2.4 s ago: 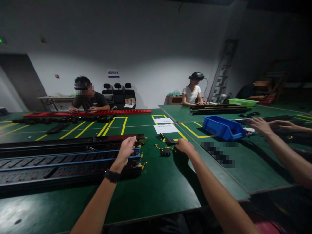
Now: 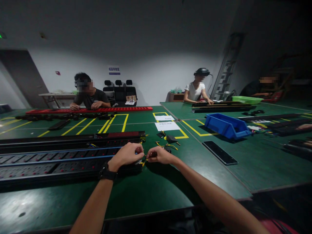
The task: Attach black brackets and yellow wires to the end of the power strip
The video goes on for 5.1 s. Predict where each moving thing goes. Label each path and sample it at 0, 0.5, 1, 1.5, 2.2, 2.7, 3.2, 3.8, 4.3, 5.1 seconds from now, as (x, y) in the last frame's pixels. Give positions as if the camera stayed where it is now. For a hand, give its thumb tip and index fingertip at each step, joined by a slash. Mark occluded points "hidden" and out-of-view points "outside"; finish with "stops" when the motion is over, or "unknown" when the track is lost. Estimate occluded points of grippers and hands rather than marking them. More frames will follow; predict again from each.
left hand: (143, 154)/(142, 157) (142, 156)/(142, 159) (140, 151)/(139, 155) (139, 149)/(138, 152) (146, 152)/(147, 151) (144, 151)/(146, 152) (142, 155)/(143, 157) (142, 156)/(141, 160) stops
right hand: (148, 162)/(147, 160) (147, 161)/(146, 161) (149, 159)/(145, 159) (152, 153)/(148, 156) (148, 152)/(150, 154) (147, 158)/(148, 157) (148, 160)/(147, 160) stops

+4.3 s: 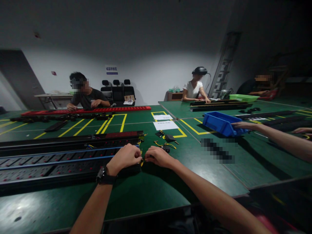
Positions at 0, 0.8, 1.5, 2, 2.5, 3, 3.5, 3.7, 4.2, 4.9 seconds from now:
small black terminal block: (166, 150) (166, 150) (166, 150) (166, 150) (166, 150) (164, 150) (164, 153) (165, 154) (161, 154) (146, 162)
left hand: (139, 158)/(139, 161) (141, 158)/(140, 161) (144, 157)/(140, 162) (143, 159)/(140, 163) (143, 158)/(140, 163) (143, 158)/(139, 163) (143, 158)/(140, 163) (143, 158)/(140, 163) (145, 154)/(141, 163) (145, 154)/(141, 162)
right hand: (146, 159)/(146, 160) (147, 160)/(146, 160) (171, 137)/(171, 139) (171, 141)/(171, 142) (163, 146)/(169, 149) (163, 150)/(167, 148) (164, 159)/(166, 149) (167, 161)/(165, 152) (163, 160)/(159, 158) (149, 166)/(148, 160)

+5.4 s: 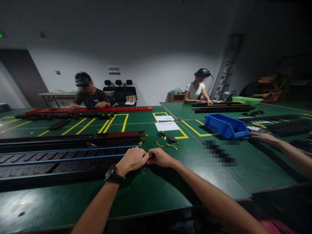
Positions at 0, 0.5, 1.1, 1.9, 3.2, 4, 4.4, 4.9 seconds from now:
left hand: (147, 155)/(143, 161) (146, 162)/(142, 162) (144, 163)/(142, 164) (145, 163)/(142, 164) (146, 157)/(142, 162) stops

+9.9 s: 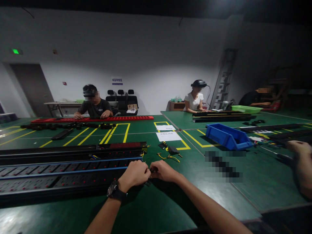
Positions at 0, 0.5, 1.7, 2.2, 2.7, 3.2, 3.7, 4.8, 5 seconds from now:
short yellow wire: (161, 157) (161, 157) (161, 157) (161, 157) (157, 153) (153, 150) (149, 147) (152, 150) (152, 150)
left hand: (147, 169)/(145, 174) (147, 169)/(144, 175) (148, 169)/(145, 175) (149, 168)/(143, 174) (140, 152)/(138, 159) (141, 154)/(139, 159) (141, 157)/(140, 161) stops
right hand: (151, 177)/(152, 174) (151, 177)/(152, 174) (152, 177)/(152, 175) (152, 177)/(152, 174) (161, 155)/(161, 150) (158, 158)/(157, 158) (150, 150)/(149, 146) (174, 142)/(172, 141) (174, 147)/(175, 148)

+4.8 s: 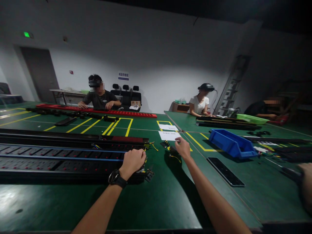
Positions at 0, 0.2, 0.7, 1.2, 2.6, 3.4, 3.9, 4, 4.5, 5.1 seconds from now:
black end bracket: (173, 151) (173, 151) (173, 151) (174, 150) (176, 145) (161, 143) (154, 140) (154, 141) (154, 141) (177, 149)
right hand: (176, 142)/(174, 140) (176, 146)/(177, 148) (171, 147)/(178, 151) (172, 147)/(178, 149) (173, 148)/(176, 142) (163, 143)/(163, 142) (156, 142)/(156, 141) (156, 142)/(156, 141) (156, 143)/(155, 142) (182, 143)/(180, 142)

